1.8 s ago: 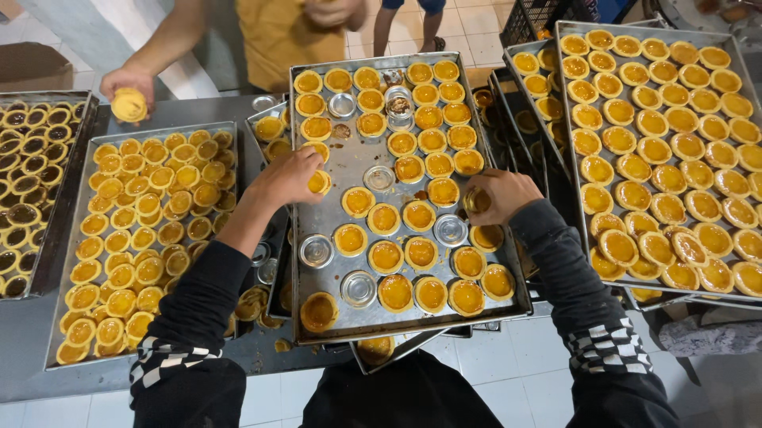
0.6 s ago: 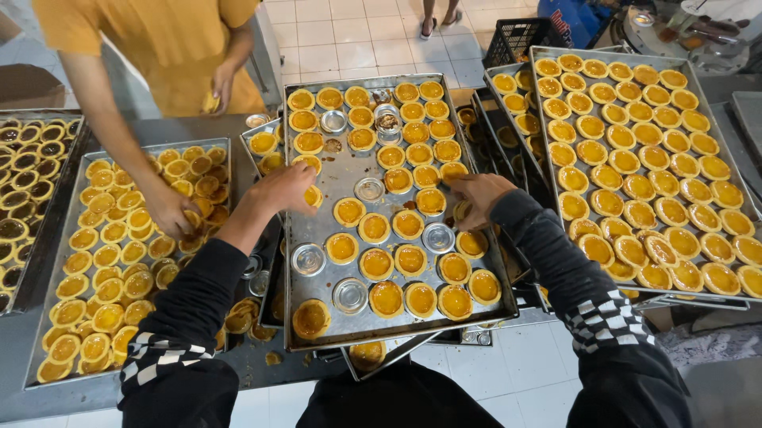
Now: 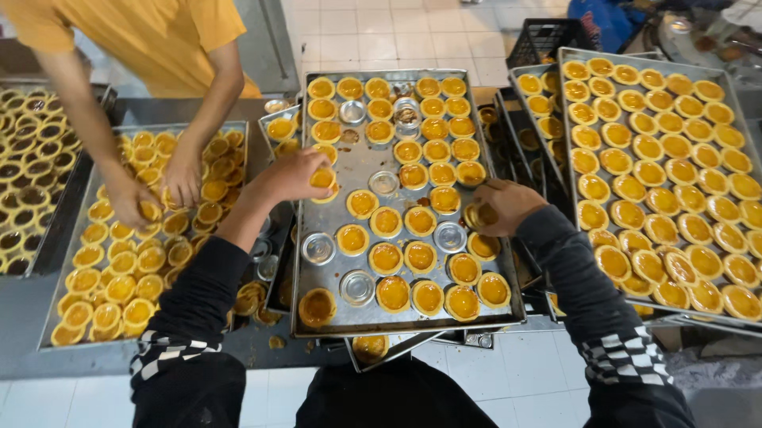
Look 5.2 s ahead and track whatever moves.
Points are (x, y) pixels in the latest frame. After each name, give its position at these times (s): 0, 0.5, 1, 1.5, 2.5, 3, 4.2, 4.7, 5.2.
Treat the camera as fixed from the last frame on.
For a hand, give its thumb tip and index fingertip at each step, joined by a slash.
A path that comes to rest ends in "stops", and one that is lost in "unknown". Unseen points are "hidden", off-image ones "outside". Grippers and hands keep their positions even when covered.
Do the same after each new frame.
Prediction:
yellow egg tart: (323, 180) (207, 262) (172, 260) (126, 268) hidden hidden hidden hidden hidden
yellow egg tart: (479, 214) (487, 228) (323, 308) (217, 249) (221, 243) (160, 232) hidden hidden hidden
left hand: (329, 195)/(324, 171) (227, 264)/(218, 241) (185, 263)/(169, 242) (144, 270)/(125, 248) (174, 237)/(150, 214) (111, 260)/(90, 251) (153, 238)/(137, 226) (161, 225)/(132, 228) (215, 238)/(201, 226)
right hand: (481, 232)/(474, 196) (486, 246)/(484, 212) (322, 324)/(319, 288) (197, 257)/(223, 232) (203, 249)/(229, 226) (143, 243)/(163, 211) (255, 304)/(262, 289) (368, 269)/(379, 259) (450, 208)/(441, 179)

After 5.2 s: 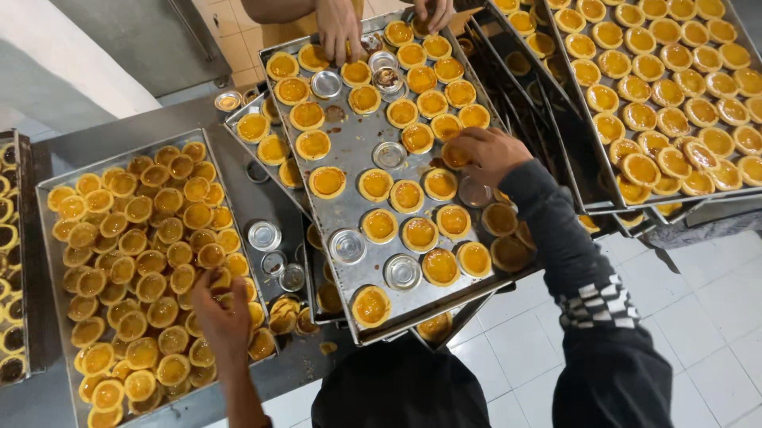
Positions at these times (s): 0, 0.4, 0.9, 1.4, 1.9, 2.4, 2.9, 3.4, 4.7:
yellow egg tart: (446, 127) (446, 127) (446, 127) (446, 127) (441, 125) (437, 127) (444, 113) (376, 286) (400, 295)
left hand: (236, 279)/(213, 271) (274, 299)/(259, 288) (316, 319)/(301, 311) (268, 323)/(258, 314) (305, 349)/(314, 357) (326, 340)/(313, 337) (294, 355)/(287, 352) (352, 279)/(387, 266) (399, 291)/(416, 285)
right hand: (466, 167)/(447, 139) (459, 172)/(440, 136) (462, 161)/(442, 144) (454, 174)/(458, 165) (442, 142)/(431, 104) (441, 146)/(434, 117) (438, 133)/(435, 110) (413, 255)/(392, 220) (457, 141)/(470, 122)

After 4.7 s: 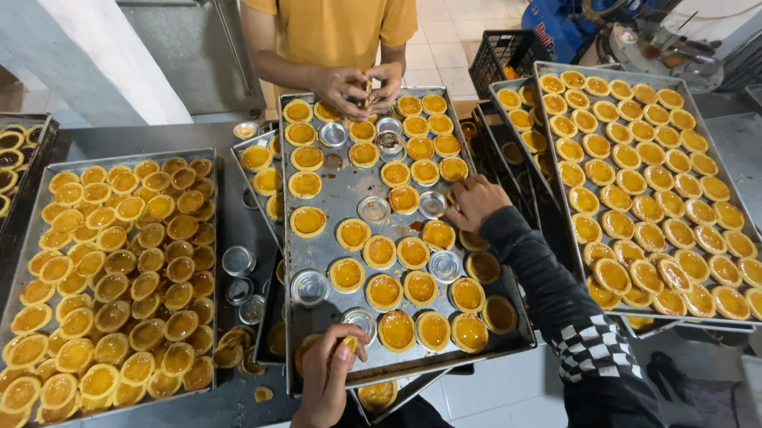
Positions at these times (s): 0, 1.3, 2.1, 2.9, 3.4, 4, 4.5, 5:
yellow egg tart: (349, 345) hidden (341, 335) (334, 337) (304, 345) (154, 384) (73, 407) (131, 404)
yellow egg tart: (456, 196) (394, 259) (394, 259) (394, 259) (394, 259) (401, 253) (398, 251) (174, 377)
yellow egg tart: (425, 172) (421, 163) (410, 168) (362, 186) (328, 186) hidden hidden outside
left hand: (345, 339)/(367, 338) (340, 333)/(362, 335) (338, 333)/(360, 333) (335, 330)/(360, 340) (309, 325)/(335, 335) (148, 375)/(181, 368) (69, 393)/(105, 382) (144, 388)/(165, 387)
right hand: (445, 208)/(460, 193) (422, 184)/(412, 156) (419, 185)/(409, 159) (398, 197)/(392, 168) (366, 224)/(378, 201) (374, 267)/(388, 237) (366, 267)/(384, 227) (134, 400)/(150, 360)

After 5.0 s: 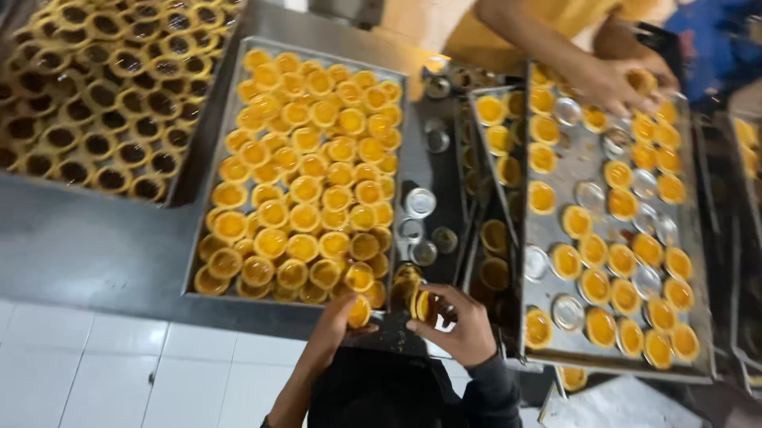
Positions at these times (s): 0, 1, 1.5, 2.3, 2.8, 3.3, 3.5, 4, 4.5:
yellow egg tart: (357, 311) (248, 148) (241, 163) (241, 163) (241, 163) hidden hidden hidden hidden
yellow egg tart: (420, 306) (409, 303) (414, 305) (385, 308) (381, 315) (233, 179) (235, 173) stops
yellow egg tart: (430, 308) (417, 305) (424, 307) (399, 308) (395, 320) (407, 313) (404, 315) (398, 299) (426, 298)
left hand: (354, 297)/(365, 301) (257, 162)/(269, 171) (274, 161)/(288, 166) (371, 285)/(385, 305) (393, 313)/(392, 274) (234, 176)/(248, 179) (245, 164)/(243, 165) (304, 222)/(320, 227) (277, 187)/(282, 187)
right hand: (416, 321)/(421, 288) (401, 320)/(407, 285) (404, 321)/(413, 288) (383, 330)/(386, 295) (371, 335)/(373, 302) (395, 331)/(397, 295) (393, 334)/(394, 299) (386, 319)/(392, 277) (407, 293)/(413, 265)

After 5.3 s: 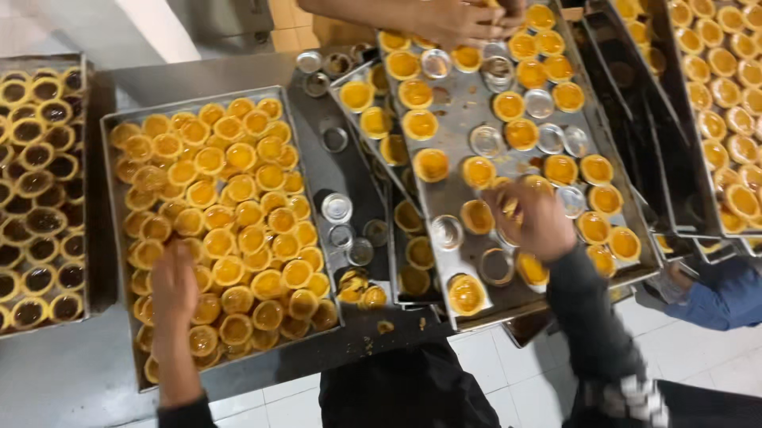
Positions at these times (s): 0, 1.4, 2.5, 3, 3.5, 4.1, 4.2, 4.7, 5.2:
yellow egg tart: (522, 134) (532, 253) (469, 283) (472, 282) (476, 284) stops
yellow egg tart: (508, 106) (508, 106) (483, 109) (473, 110) (472, 114) hidden hidden hidden hidden
left hand: (181, 248)/(193, 259) (448, 318)/(448, 289) (460, 262)/(493, 260) (463, 264)/(495, 260) (466, 264)/(498, 262) stops
right hand: (498, 206)/(492, 197) (540, 276)/(509, 236) (479, 125)/(489, 97) (462, 124)/(472, 100) (461, 131)/(476, 106) (424, 135)/(400, 108) (418, 137)/(392, 109) (415, 141)/(406, 118) (426, 145)/(412, 120)

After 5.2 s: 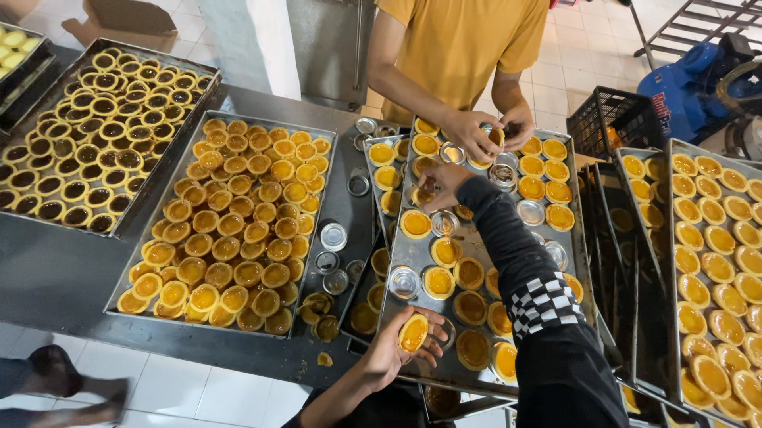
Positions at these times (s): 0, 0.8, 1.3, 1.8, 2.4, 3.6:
yellow egg tart: (413, 333) (414, 333) (414, 332) (414, 333) (411, 332) (159, 195)
yellow egg tart: (426, 188) (424, 200) (425, 203) (423, 206) (431, 204) (293, 247)
left hand: (410, 306)/(444, 322) (411, 306)/(444, 323) (411, 306)/(444, 324) (410, 308)/(444, 325) (406, 306)/(439, 322) (175, 200)/(164, 187)
right hand: (423, 209)/(421, 188) (419, 213)/(427, 185) (432, 224)/(425, 192) (428, 231)/(434, 201) (426, 224)/(441, 211) (265, 255)/(298, 239)

